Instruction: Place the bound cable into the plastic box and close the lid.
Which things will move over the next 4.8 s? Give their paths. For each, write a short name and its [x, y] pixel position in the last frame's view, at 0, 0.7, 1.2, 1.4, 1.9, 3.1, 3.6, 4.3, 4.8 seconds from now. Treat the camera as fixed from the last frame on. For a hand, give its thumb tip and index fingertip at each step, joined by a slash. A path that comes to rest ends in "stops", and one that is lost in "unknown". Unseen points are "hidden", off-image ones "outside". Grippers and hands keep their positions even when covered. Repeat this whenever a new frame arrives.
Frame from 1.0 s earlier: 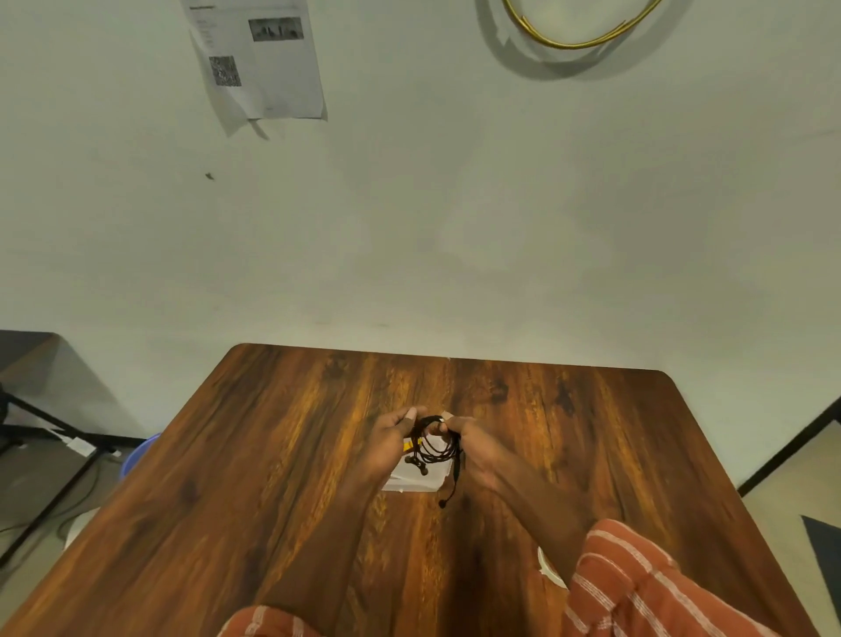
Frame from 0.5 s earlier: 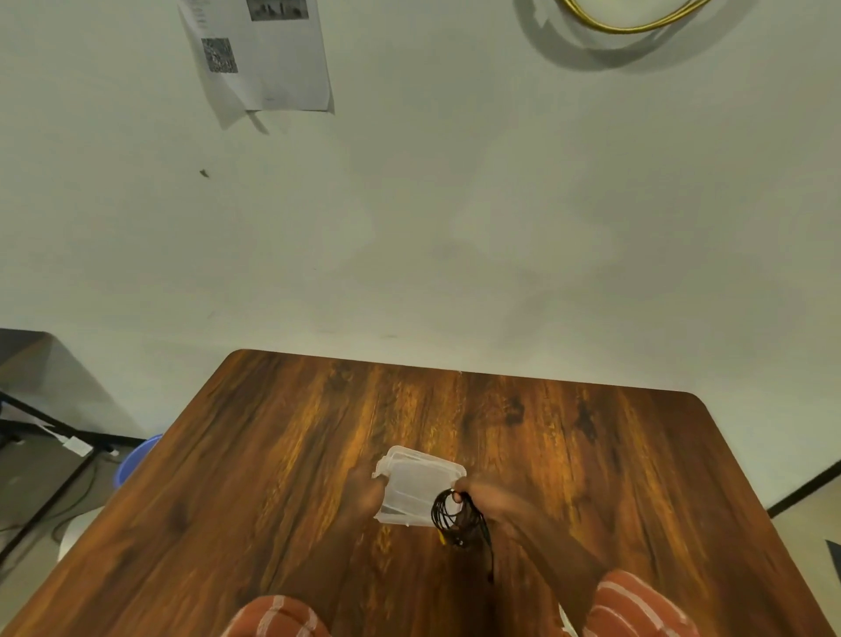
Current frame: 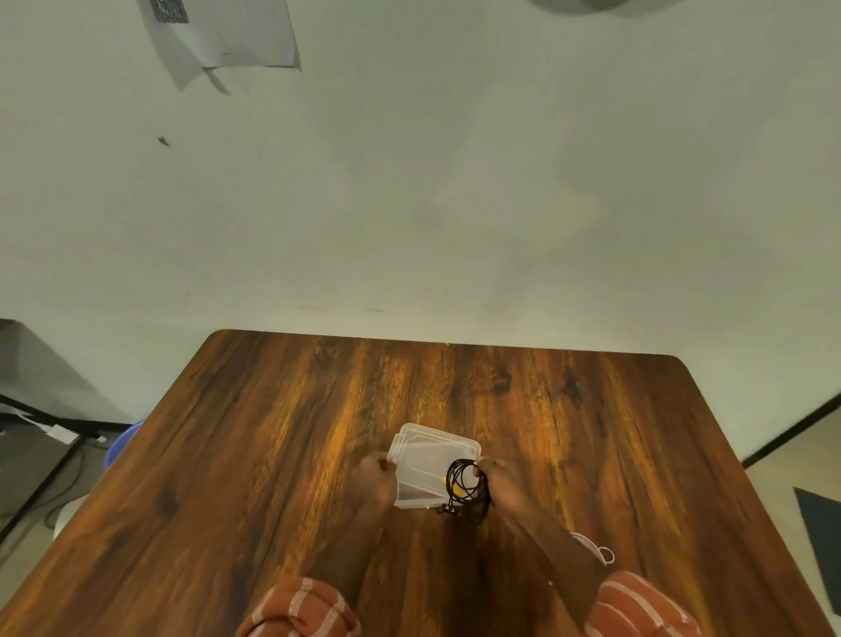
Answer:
coiled black cable with yellow tape: [465, 486] [516, 540] [431, 527] [442, 525] [454, 526] [485, 532] stops
clear plastic lid: [434, 461] [404, 470] [319, 502] [320, 510] [364, 493] [460, 475] [471, 474] [463, 509] [456, 490]
clear plastic box: [428, 489] [428, 489] [428, 489] [428, 489] [428, 489] [428, 489] [428, 489] [466, 525] [459, 500]
left hand: [391, 467]/[395, 465] [353, 493]/[359, 496] [267, 542]/[268, 545] [266, 546]/[268, 549] [312, 523]/[319, 525] [415, 491]/[419, 483] [419, 479]/[423, 480] [420, 525]/[418, 523] [411, 498]/[413, 498]
right hand: [481, 471]/[474, 481] [509, 457]/[508, 478] [442, 470]/[437, 488] [456, 484]/[453, 500] [468, 506]/[474, 495] [521, 470]/[508, 472] [518, 471]/[516, 452] [512, 524]/[510, 508] [519, 510]/[522, 504]

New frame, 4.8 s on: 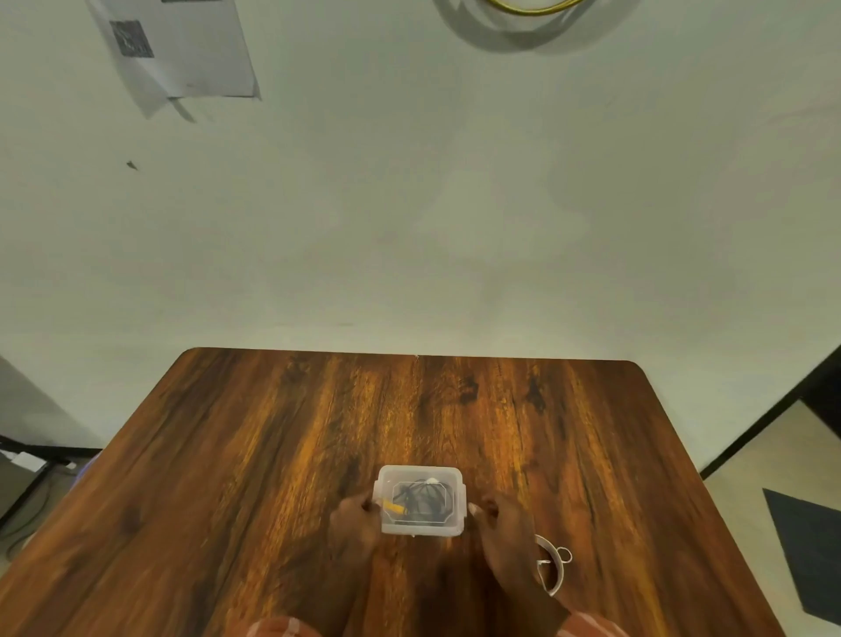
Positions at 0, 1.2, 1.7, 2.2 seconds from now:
white tape roll: [543, 566] [399, 498] stops
small silver scissors: [552, 561] [552, 561] [525, 533] [500, 507]
left hand: [373, 505]/[376, 506] [371, 497]/[376, 486] stops
right hand: [477, 512]/[481, 507] [418, 514]/[412, 497] unknown

